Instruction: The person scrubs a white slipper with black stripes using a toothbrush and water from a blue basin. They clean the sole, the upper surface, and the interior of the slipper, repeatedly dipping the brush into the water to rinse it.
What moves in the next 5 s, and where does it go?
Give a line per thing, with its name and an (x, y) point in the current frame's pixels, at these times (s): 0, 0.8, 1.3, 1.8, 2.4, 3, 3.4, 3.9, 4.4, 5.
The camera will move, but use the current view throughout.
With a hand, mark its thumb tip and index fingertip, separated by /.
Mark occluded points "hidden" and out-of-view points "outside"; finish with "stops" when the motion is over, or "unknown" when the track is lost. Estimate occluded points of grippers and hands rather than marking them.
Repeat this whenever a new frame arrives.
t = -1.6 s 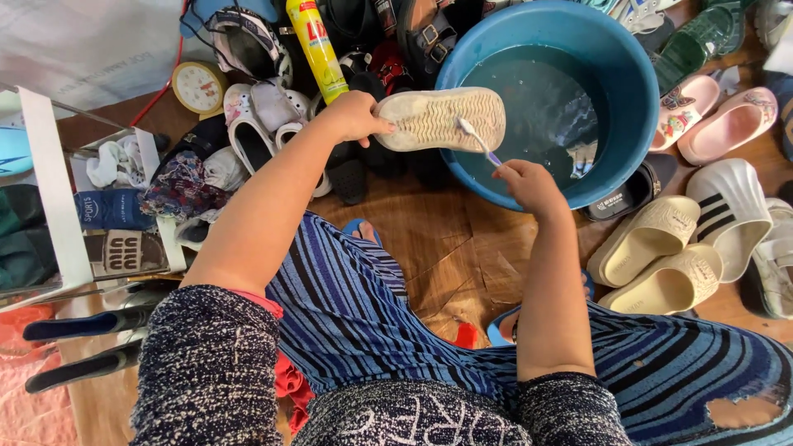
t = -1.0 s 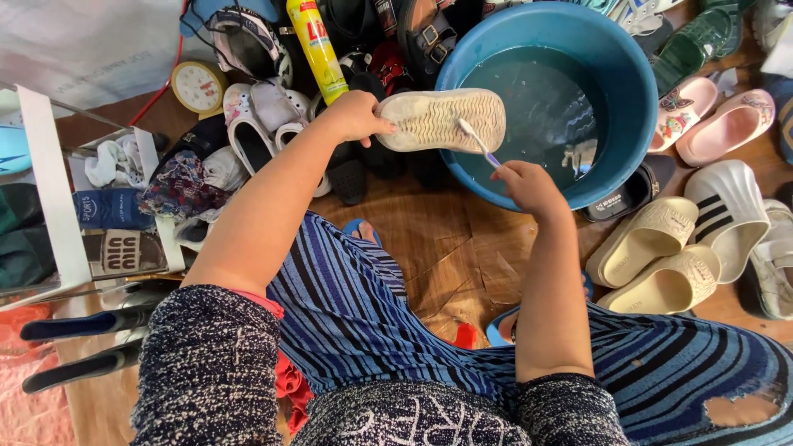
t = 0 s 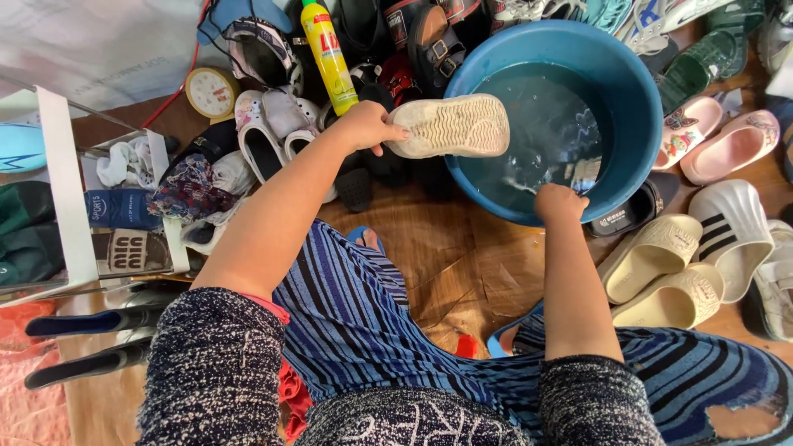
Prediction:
white and purple toothbrush: (530, 190) (466, 152) (467, 159) (480, 158) (467, 150) (461, 157) (485, 143) (491, 138) (508, 132) (503, 133)
right hand: (549, 199)/(548, 201) (483, 178)/(475, 186) (487, 179)/(479, 189) (504, 180)/(495, 190) (475, 174)/(472, 186) (473, 181)/(470, 193) (493, 169)/(486, 179) (497, 162)/(488, 172) (514, 155)/(503, 168) (512, 157)/(503, 168)

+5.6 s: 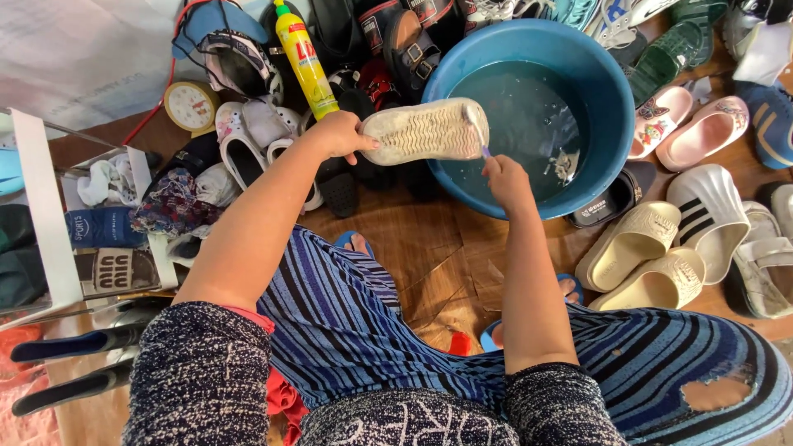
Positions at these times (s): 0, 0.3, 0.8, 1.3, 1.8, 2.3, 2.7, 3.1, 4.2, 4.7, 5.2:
white and purple toothbrush: (480, 139) (497, 143) (515, 139) (514, 154) (476, 138) (494, 147) (473, 144) (488, 131) (462, 152) (447, 145) (444, 142)
right hand: (491, 161)/(484, 175) (513, 164)/(504, 180) (522, 166)/(518, 168) (530, 174)/(523, 175) (484, 160)/(477, 166) (504, 168)/(503, 172) (487, 167)/(484, 173) (496, 156)/(493, 160) (474, 173)/(473, 179) (460, 167)/(458, 172) (458, 164)/(457, 169)

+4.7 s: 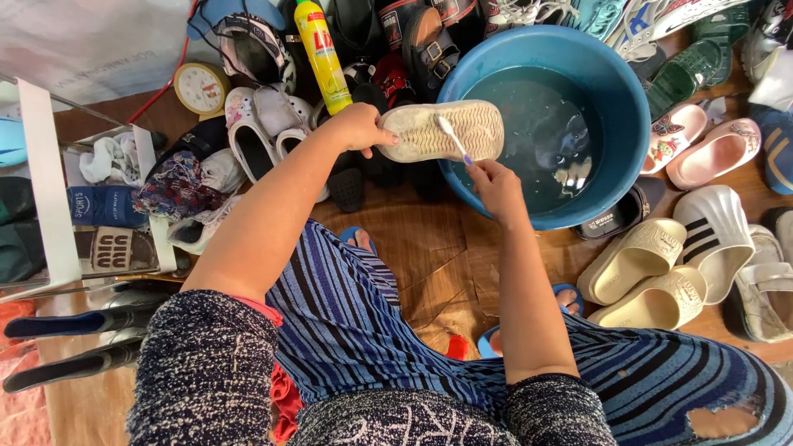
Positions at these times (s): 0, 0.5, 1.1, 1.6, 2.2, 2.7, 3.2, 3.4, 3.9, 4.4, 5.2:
white and purple toothbrush: (461, 146) (459, 143) (456, 144) (473, 145) (477, 161) (476, 144) (489, 158) (468, 158) (507, 161) (474, 155) (518, 161)
right hand: (473, 170)/(470, 174) (472, 166)/(469, 171) (470, 167)/(468, 172) (488, 167)/(486, 174) (493, 179)/(489, 187) (486, 168)/(482, 176) (503, 178)/(502, 187) (479, 177)/(479, 186) (516, 181)/(511, 189) (482, 176)/(479, 186) (522, 183)/(514, 190)

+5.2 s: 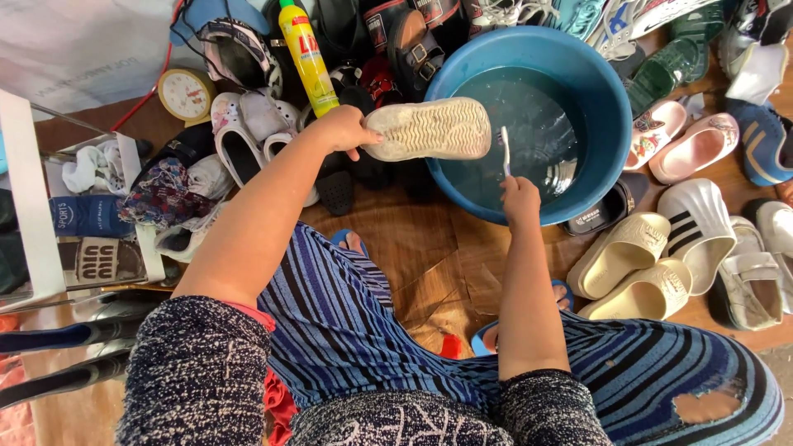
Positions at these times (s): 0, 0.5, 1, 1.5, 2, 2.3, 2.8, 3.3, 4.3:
white and purple toothbrush: (507, 157) (499, 150) (509, 162) (491, 136) (475, 145) (491, 149) (502, 157) (508, 153) (439, 147)
right hand: (511, 179)/(503, 186) (504, 171)/(495, 177) (522, 182)/(525, 187) (497, 162)/(494, 164) (477, 166)/(473, 170) (494, 176)/(488, 181) (506, 182)/(500, 187) (516, 179)/(509, 183) (453, 172)/(449, 175)

